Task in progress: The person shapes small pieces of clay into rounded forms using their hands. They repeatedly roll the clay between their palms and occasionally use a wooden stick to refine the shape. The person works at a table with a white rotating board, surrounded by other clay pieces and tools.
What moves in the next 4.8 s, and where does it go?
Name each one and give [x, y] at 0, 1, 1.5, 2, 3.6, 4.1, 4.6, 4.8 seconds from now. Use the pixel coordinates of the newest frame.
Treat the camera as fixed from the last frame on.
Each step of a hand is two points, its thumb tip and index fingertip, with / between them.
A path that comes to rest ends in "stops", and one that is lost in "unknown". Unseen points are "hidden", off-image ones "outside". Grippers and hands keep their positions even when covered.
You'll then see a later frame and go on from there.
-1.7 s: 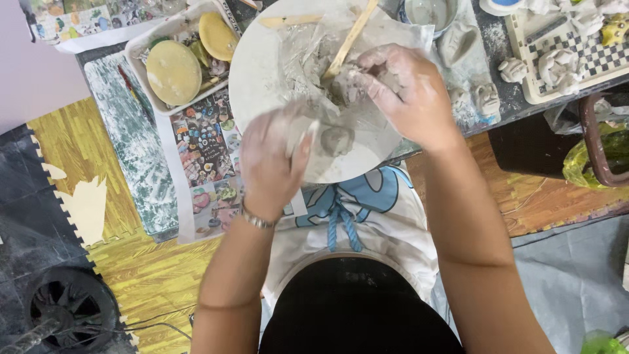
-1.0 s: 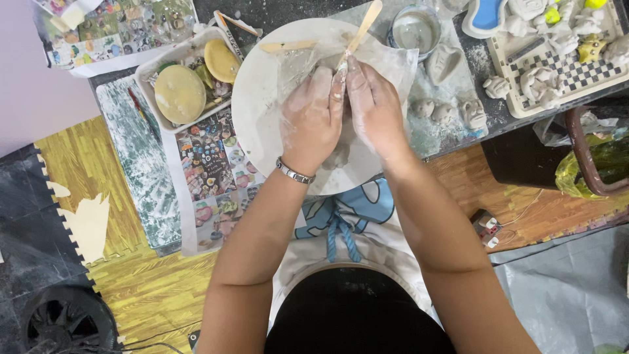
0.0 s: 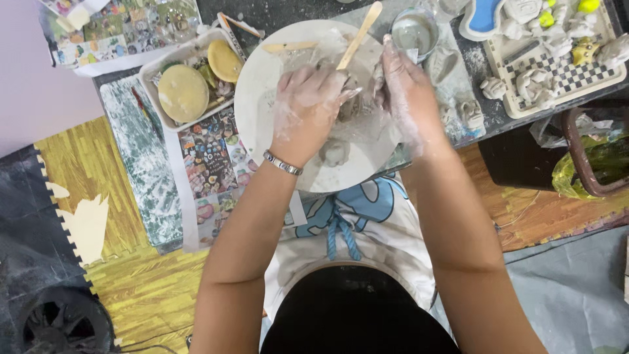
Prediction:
small lump of grey clay: [378, 87] [352, 64] hidden hidden hidden hidden hidden hidden
left hand: [345, 95]/[342, 83] [295, 113]/[281, 81] [310, 143]/[290, 112] [313, 141]/[288, 108] [312, 142]/[279, 106] [315, 144]/[282, 108] [208, 98]/[226, 57] [224, 85]/[261, 50]
right hand: [388, 48]/[377, 75] [356, 73]/[351, 63] outside outside unknown

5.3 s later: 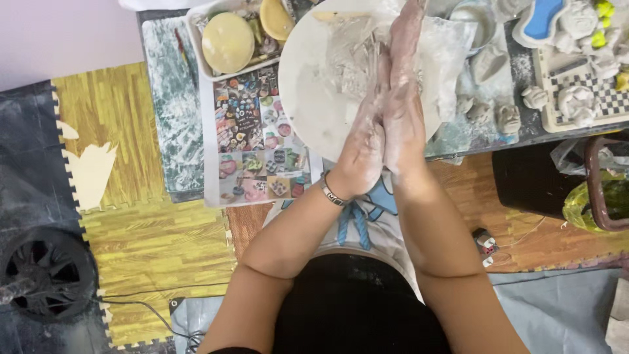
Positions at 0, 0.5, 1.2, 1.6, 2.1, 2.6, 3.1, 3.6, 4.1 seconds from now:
small lump of grey clay: hidden hidden hidden hidden hidden hidden [373, 93] [381, 99] [388, 105]
left hand: [370, 129]/[382, 78] [391, 71]/[383, 21] [397, 91]/[401, 37] [348, 57]/[391, 14] [371, 96]/[405, 29] [402, 117]/[408, 70] [367, 97]/[378, 68] [389, 100]/[393, 74] [388, 105]/[389, 83]
right hand: [399, 93]/[399, 37] [415, 84]/[409, 33] [422, 79]/[426, 41] [409, 86]/[430, 33] [422, 96]/[446, 43] [502, 66]/[487, 19] [394, 95]/[397, 85] [398, 85]/[386, 102] [400, 85]/[388, 99]

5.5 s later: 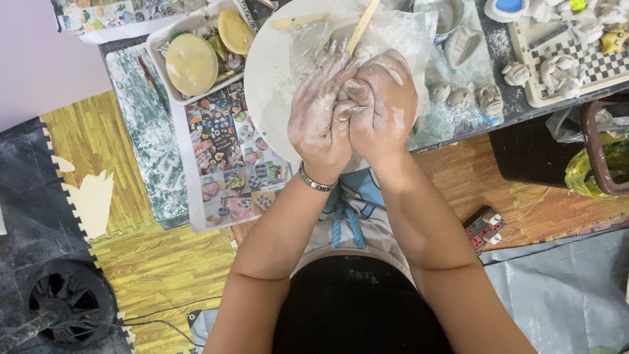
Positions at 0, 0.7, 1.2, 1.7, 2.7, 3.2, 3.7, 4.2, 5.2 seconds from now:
small lump of grey clay: [348, 94] [350, 98] [352, 101] [371, 101] [381, 79] [359, 108] hidden hidden hidden
left hand: [348, 100]/[346, 70] [371, 116]/[367, 82] [362, 109]/[352, 84] [360, 105]/[359, 87] [352, 87]/[357, 63] [311, 92]/[322, 58] [331, 141]/[325, 48] [310, 109]/[307, 33] [250, 60]/outside
right hand: [351, 80]/[353, 81] [376, 83]/[359, 89] [365, 82]/[346, 88] [382, 81]/[363, 88] [397, 72]/[385, 81] [380, 92]/[359, 103] [359, 94]/[355, 49] [363, 46]/outside [319, 76]/[342, 0]

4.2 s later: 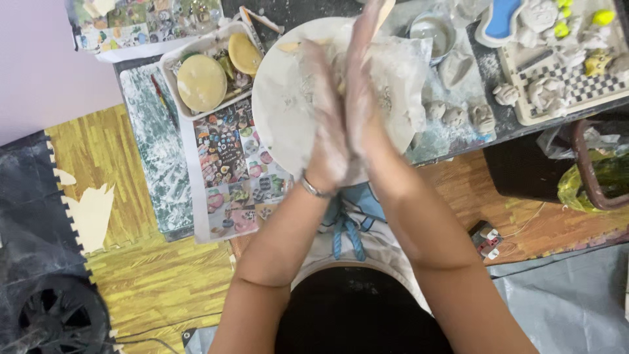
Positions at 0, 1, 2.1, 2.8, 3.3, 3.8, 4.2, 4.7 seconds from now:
small lump of grey clay: hidden hidden hidden hidden [357, 117] [369, 120] [368, 127] [369, 127]
left hand: [316, 115]/[314, 50] [263, 73]/[275, 21] [342, 99]/[364, 80] [278, 100]/[335, 90] [357, 157]/[333, 127] [367, 163]/[336, 129] [361, 164]/[339, 129] [352, 163]/[341, 130]
right hand: [364, 61]/[365, 17] [325, 87]/[346, 22] [463, 34]/outside [333, 116]/[334, 102] [364, 126]/[362, 117] [376, 126]/[382, 113] [376, 135]/[381, 122] [377, 137]/[382, 124]

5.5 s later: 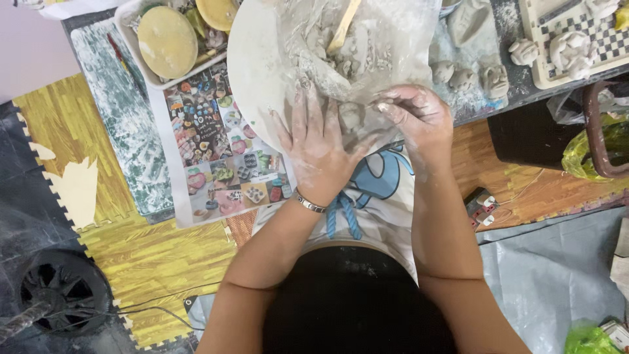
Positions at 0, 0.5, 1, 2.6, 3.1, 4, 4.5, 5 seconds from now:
small lump of grey clay: [376, 101] [375, 116] [363, 126] hidden hidden hidden hidden hidden
small round grey clay pot: [351, 116] [342, 133] [345, 144] [340, 141] [340, 141] [340, 141] hidden hidden
left hand: [374, 133]/[329, 97] [353, 146]/[335, 109] [355, 169]/[346, 120] [353, 163]/[328, 113] [351, 164]/[325, 115] [179, 141]/[183, 56] [273, 237]/[256, 103] [241, 208]/[272, 91]
right hand: [382, 109]/[387, 96] [383, 128]/[385, 112] [375, 136]/[369, 120] outside unknown

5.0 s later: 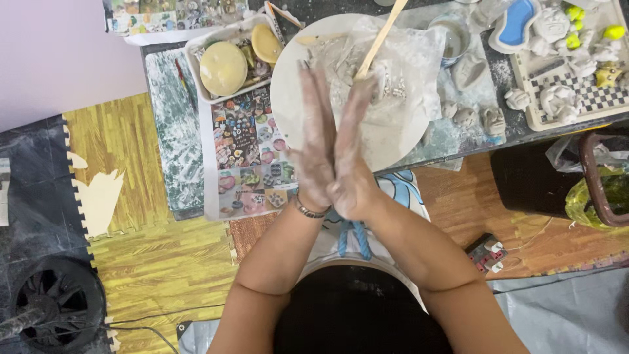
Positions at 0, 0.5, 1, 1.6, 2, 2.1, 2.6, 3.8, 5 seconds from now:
left hand: [294, 154]/[325, 75] [306, 151]/[344, 90] [336, 186]/[356, 103] [307, 157]/[358, 85] [366, 143]/[419, 58] [346, 170]/[391, 88] [304, 163]/[328, 96] [323, 160]/[346, 96] [363, 183]/[382, 123]
right hand: [334, 166]/[370, 100] [323, 164]/[350, 89] [395, 121]/[398, 73] [421, 146]/[425, 79] [404, 119]/[386, 86] [375, 114]/[369, 95] [384, 116]/[373, 99] [383, 133]/[378, 105] [427, 115]/[426, 91]

